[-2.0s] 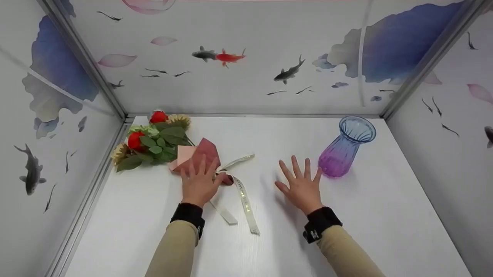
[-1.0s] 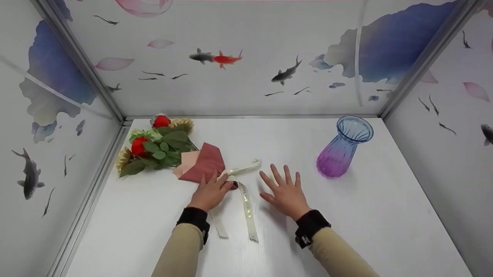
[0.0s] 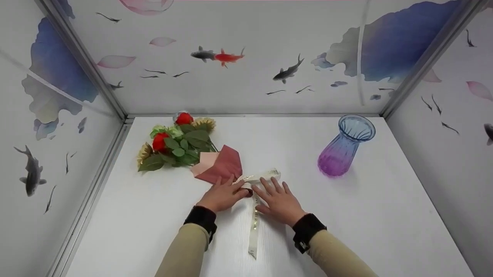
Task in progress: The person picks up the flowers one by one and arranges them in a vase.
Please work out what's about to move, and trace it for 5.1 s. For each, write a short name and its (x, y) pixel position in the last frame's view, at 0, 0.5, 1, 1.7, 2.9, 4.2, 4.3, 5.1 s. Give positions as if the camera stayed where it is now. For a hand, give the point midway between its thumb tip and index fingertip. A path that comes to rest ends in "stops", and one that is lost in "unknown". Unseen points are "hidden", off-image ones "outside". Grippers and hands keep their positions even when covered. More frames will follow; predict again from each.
flower bouquet in pink wrapping paper: (193, 152) (196, 152) (199, 152) (202, 152) (216, 151) stops
cream ribbon with gold lettering: (250, 185) (251, 186) (252, 186) (253, 190) (253, 196) (254, 195) (253, 195) (249, 194)
left hand: (250, 186) (249, 185) (251, 186) (240, 181) unknown
right hand: (259, 197) (259, 200) (258, 203) (258, 204) (255, 211) (270, 199) (272, 196) (278, 195)

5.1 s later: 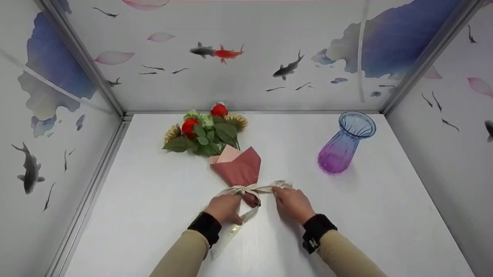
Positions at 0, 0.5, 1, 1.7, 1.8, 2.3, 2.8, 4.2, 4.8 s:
cream ribbon with gold lettering: (249, 191) (248, 190) (246, 190) (246, 190) (245, 190) (246, 190) (244, 191) (231, 195) (233, 194)
left hand: (241, 217) (227, 215) (212, 215) (212, 215) (212, 215) (211, 216) (207, 216) (213, 192) (217, 194)
right hand: (278, 192) (280, 192) (282, 192) (290, 188) (292, 192) (298, 187) (292, 199) (243, 195) (243, 190)

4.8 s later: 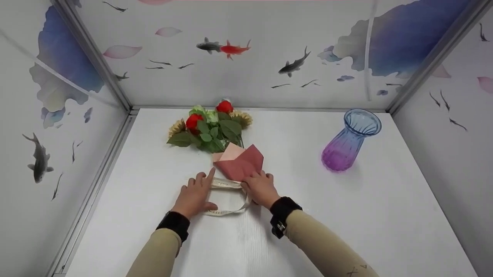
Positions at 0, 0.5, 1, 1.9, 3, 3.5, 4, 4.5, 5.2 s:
cream ribbon with gold lettering: (236, 189) (239, 185) (243, 181) (245, 183) (249, 187) (249, 187) (251, 187) (254, 186) (258, 185)
left hand: (220, 189) (220, 192) (218, 204) (221, 200) (208, 198) (207, 197) (205, 194) (197, 195) (192, 196)
right hand: (246, 185) (250, 182) (260, 175) (261, 169) (287, 184) (288, 187) (294, 187) (299, 188) (302, 187)

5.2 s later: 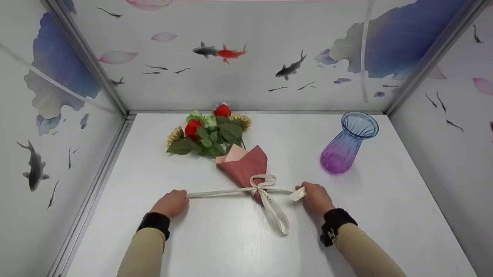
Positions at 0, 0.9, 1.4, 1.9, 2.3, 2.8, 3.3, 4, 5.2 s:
cream ribbon with gold lettering: (257, 189) (258, 189) (261, 188) (264, 186) (265, 186) (269, 184) (269, 185) (266, 185) (264, 185)
left hand: (190, 202) (176, 202) (170, 202) (165, 202) (161, 200) (151, 201) (142, 201) (140, 201) (137, 201)
right hand: (301, 191) (304, 189) (307, 189) (310, 187) (311, 187) (315, 186) (319, 185) (345, 184) (401, 181)

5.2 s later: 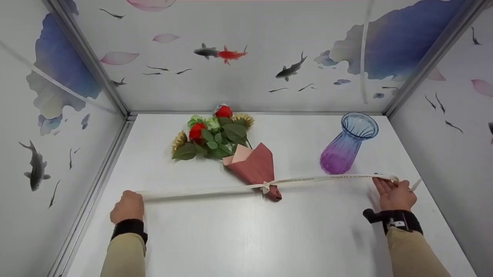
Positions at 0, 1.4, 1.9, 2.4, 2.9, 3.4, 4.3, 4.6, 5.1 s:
left hand: (139, 201) (181, 180) (204, 173) (227, 175) (252, 181) (267, 182) (266, 189) stops
right hand: (401, 181) (367, 170) (345, 168) (328, 166) (304, 172) (283, 178) (274, 186) stops

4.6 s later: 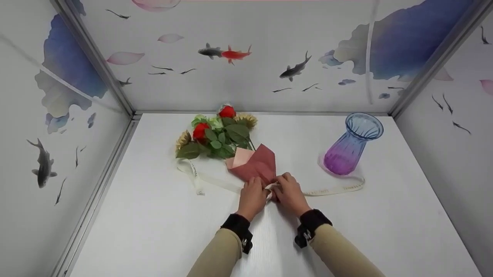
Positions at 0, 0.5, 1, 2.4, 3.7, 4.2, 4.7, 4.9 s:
left hand: (269, 190) (268, 187) (265, 187) (259, 189) (233, 178) (221, 172) (205, 170) (198, 171)

